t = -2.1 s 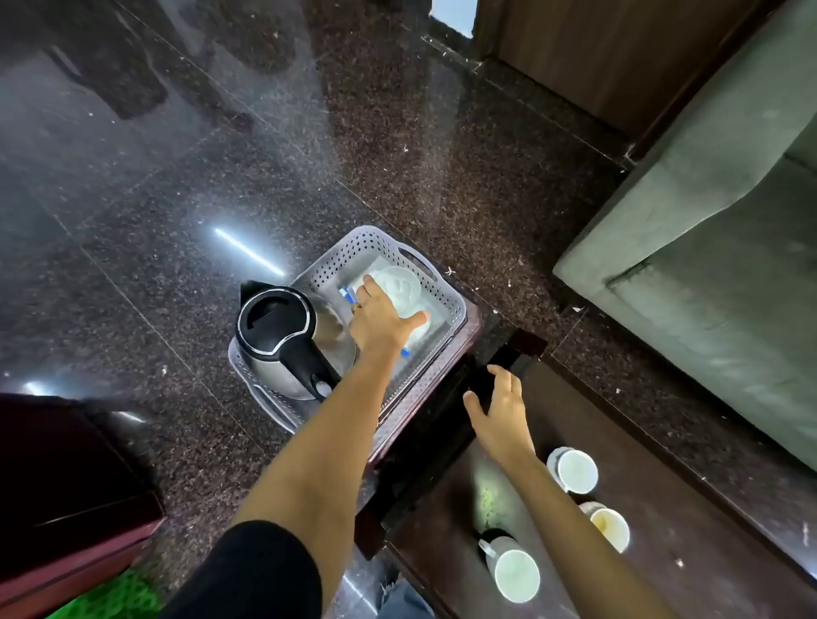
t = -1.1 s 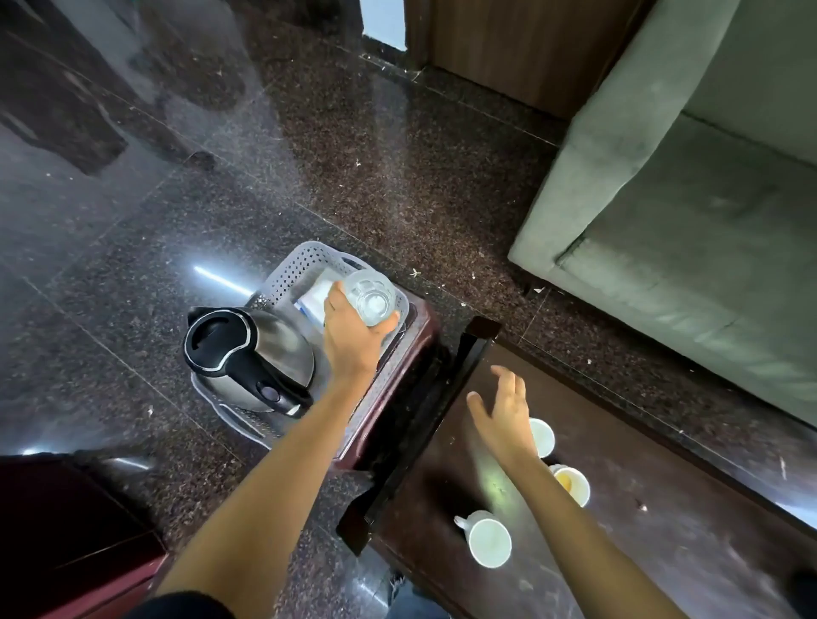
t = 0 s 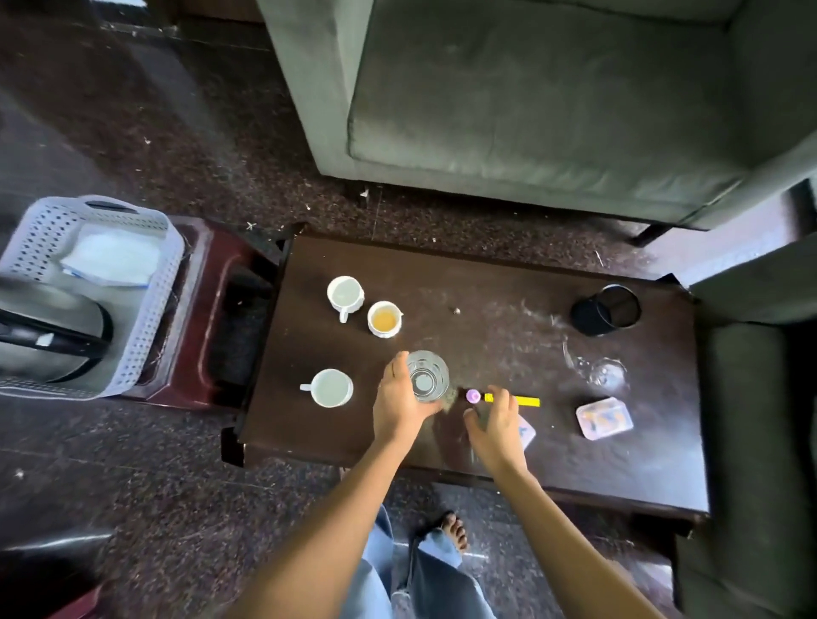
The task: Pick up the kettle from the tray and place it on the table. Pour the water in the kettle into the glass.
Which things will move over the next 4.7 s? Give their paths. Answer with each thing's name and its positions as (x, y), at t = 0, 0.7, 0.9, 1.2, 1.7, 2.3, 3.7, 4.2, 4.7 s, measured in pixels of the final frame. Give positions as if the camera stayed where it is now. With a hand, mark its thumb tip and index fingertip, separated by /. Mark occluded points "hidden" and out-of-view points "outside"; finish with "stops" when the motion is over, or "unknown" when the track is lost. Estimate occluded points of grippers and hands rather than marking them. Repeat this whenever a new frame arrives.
clear drinking glass: (425, 376) (447, 395) (447, 395) (440, 395) stops
steel kettle with black handle: (45, 332) (45, 332) (45, 332) (45, 332) (45, 332) (63, 323) (230, 283) (434, 413) (500, 482)
small pink patterned box: (525, 431) (504, 430) (503, 432) (524, 428) (524, 428) (524, 428) (524, 428) (524, 428) hidden
left hand: (447, 404)/(408, 356) (458, 428)/(435, 377) (467, 426)/(424, 364) (412, 374)/(379, 351) (117, 368)/(104, 370) outside (83, 328)/(71, 321) (301, 392)/(298, 378) (387, 458)/(385, 447)
right hand: (471, 415)/(486, 395) (501, 438)/(511, 416) (501, 443)/(510, 420) (472, 402)/(483, 388) (196, 312)/(212, 307) outside (153, 302)/(166, 351) (437, 498)/(445, 540) (500, 491)/(517, 543)

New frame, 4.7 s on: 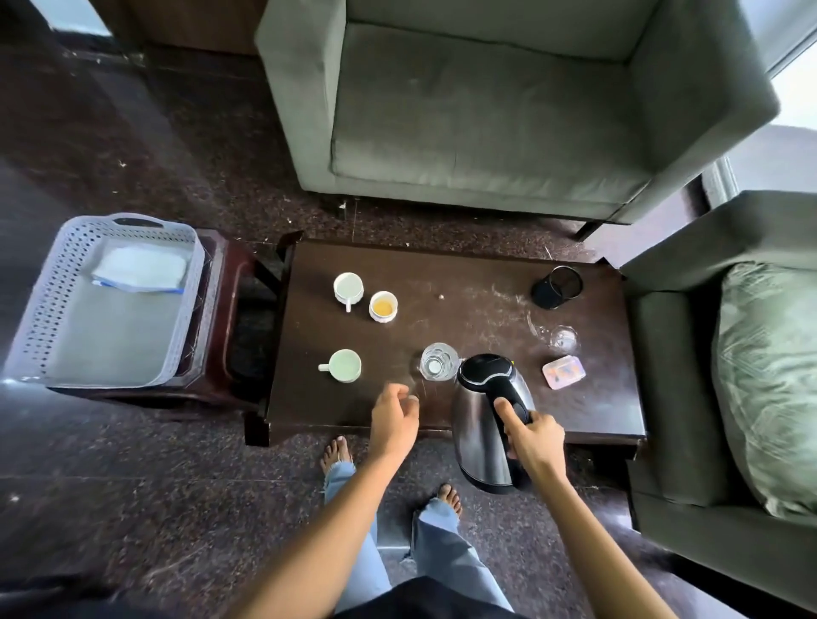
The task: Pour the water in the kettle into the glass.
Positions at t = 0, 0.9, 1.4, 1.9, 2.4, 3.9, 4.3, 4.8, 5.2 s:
left hand: (411, 397)/(407, 392) (429, 403)/(424, 398) (430, 403)/(426, 399) (433, 405)/(430, 402) (428, 401)/(426, 399) (427, 401)/(431, 397) (426, 405)/(432, 399) (424, 406)/(430, 401) (421, 410)/(428, 402)
right hand: (498, 402)/(512, 441) (462, 368)/(484, 400) (463, 368)/(486, 391) (468, 367)/(489, 391) (465, 362)/(486, 392) (471, 364)/(491, 383) (472, 364)/(490, 378) (470, 365)/(492, 382) (474, 373)/(496, 392)

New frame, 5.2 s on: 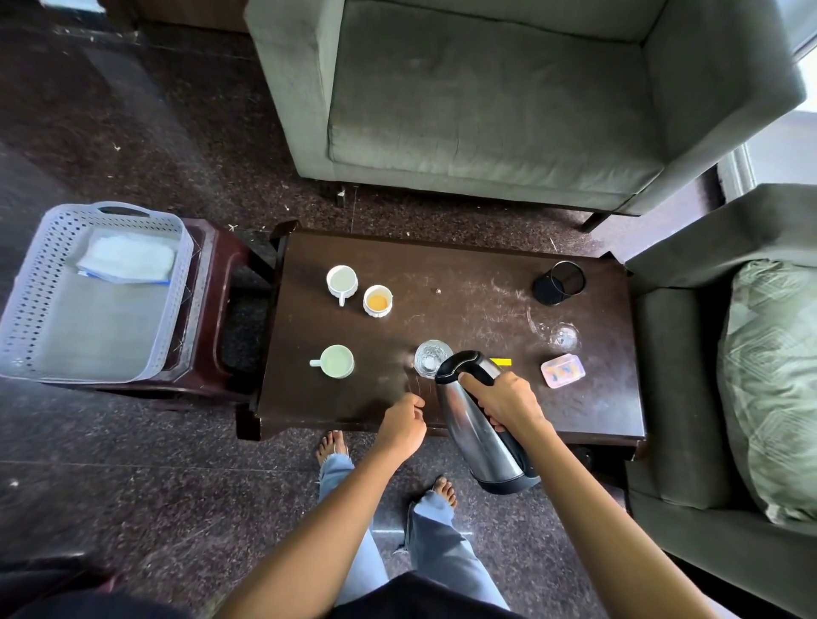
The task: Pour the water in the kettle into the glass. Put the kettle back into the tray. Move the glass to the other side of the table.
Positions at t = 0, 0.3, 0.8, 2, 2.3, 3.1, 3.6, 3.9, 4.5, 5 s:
clear drinking glass: (433, 359) (433, 359) (433, 359) (433, 359) (433, 359) (433, 359) (433, 359) (433, 360) (429, 366) (455, 290)
steel kettle with black handle: (484, 422) (479, 421) (392, 402) (78, 319) (59, 316) (56, 327) stops
left hand: (410, 412)/(418, 403) (400, 416)/(409, 407) (296, 420)/(305, 412) (47, 402)/(63, 393) (49, 398)/(64, 389) (161, 338)/(172, 337) (321, 345)/(328, 344) (373, 352)/(381, 351) (401, 336)/(404, 339) (409, 299)/(413, 301)
right hand: (465, 376)/(488, 396) (481, 398)/(508, 443) (415, 408)/(432, 449) (29, 302)/(73, 331) (15, 300)/(67, 328) (143, 283)/(157, 286) (393, 332)/(413, 324) (428, 374)/(454, 339) (445, 367)/(426, 337) (455, 306)/(460, 270)

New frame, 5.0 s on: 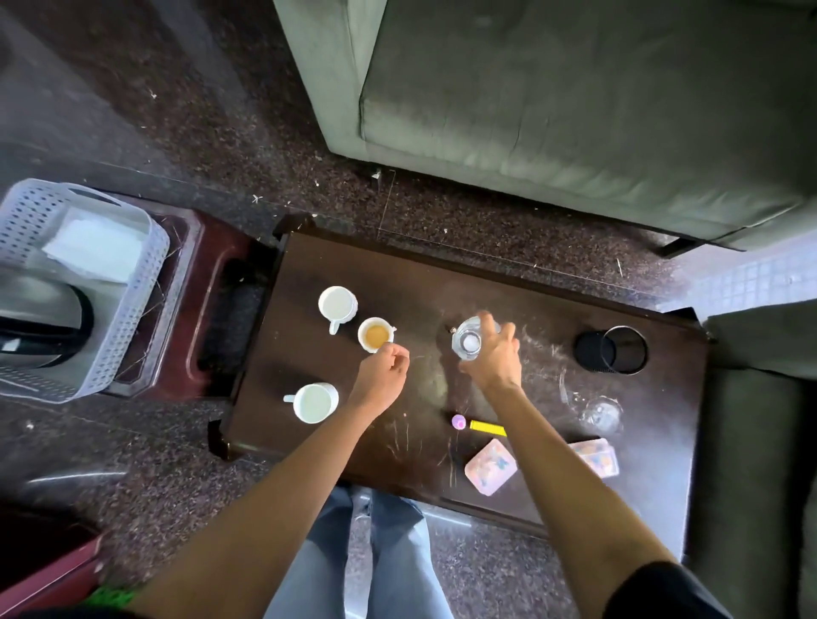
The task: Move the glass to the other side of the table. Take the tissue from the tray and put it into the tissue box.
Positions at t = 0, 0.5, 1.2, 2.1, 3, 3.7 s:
clear drinking glass: (471, 340) (484, 305) (491, 307) stops
clear zip bag with blue seal: (96, 246) (96, 246) (96, 246) (96, 246) (69, 202) (361, 368)
stack of white tissues: (97, 245) (97, 245) (97, 245) (97, 245) (77, 192) (378, 360)
left hand: (401, 359)/(408, 359) (405, 330)/(411, 331) (336, 321)/(342, 322) (72, 305)/(82, 297) (54, 256)/(65, 262) (314, 372)/(322, 392)
right hand: (464, 368)/(480, 321) (478, 331)/(494, 288) (412, 295)/(431, 257) (121, 291)/(114, 281) (99, 250)/(86, 241) (381, 396)/(394, 391)

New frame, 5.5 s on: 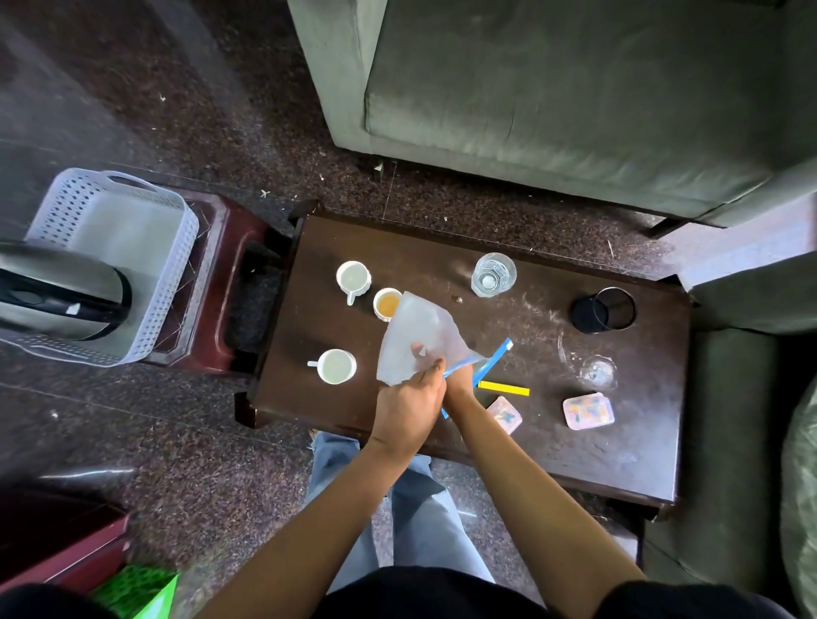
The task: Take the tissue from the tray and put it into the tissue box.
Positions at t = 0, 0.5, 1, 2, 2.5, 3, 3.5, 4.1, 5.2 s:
clear zip bag with blue seal: (428, 342) (455, 332) (467, 376) (431, 385) (435, 390) (431, 404) stops
stack of white tissues: (421, 334) (446, 316) (450, 359) (502, 393) (532, 392) (481, 358) (456, 365) (463, 355) (462, 357)
left hand: (438, 379)/(436, 362) (462, 382)/(463, 372) (442, 359)/(434, 342) (380, 363)/(386, 363) (396, 366)/(376, 354) (439, 335)/(458, 345) (482, 385)/(469, 338) (441, 330)/(475, 339) (457, 313)/(469, 338)

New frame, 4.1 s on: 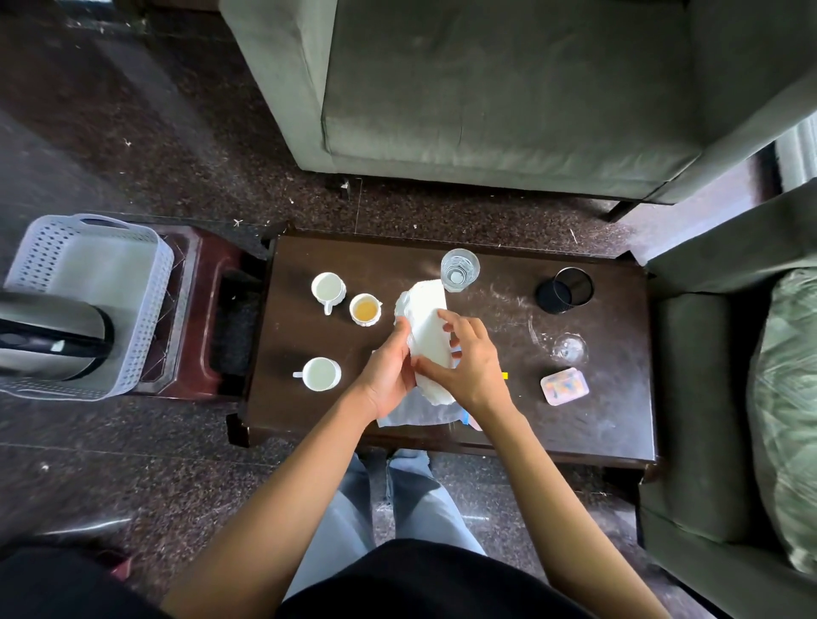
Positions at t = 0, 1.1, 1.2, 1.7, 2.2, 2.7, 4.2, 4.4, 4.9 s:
stack of white tissues: (428, 338) (425, 338) (427, 339) (427, 331) (404, 318) (354, 318) (462, 290) (524, 276) (602, 258)
left hand: (405, 318)/(438, 323) (415, 299)/(431, 322) (421, 303)/(432, 328) (386, 296)/(404, 307) (364, 293)/(386, 300) (341, 304)/(360, 316) (444, 261)/(440, 280) (508, 262)/(503, 267) (588, 261)/(572, 272)
right hand: (415, 361)/(437, 313) (442, 324)/(441, 323) (414, 341)/(433, 324) (470, 322)/(455, 328) (435, 338)/(452, 280) (341, 330)/(360, 328) (480, 309)/(483, 307) (548, 285)/(558, 299) (621, 276)/(626, 285)

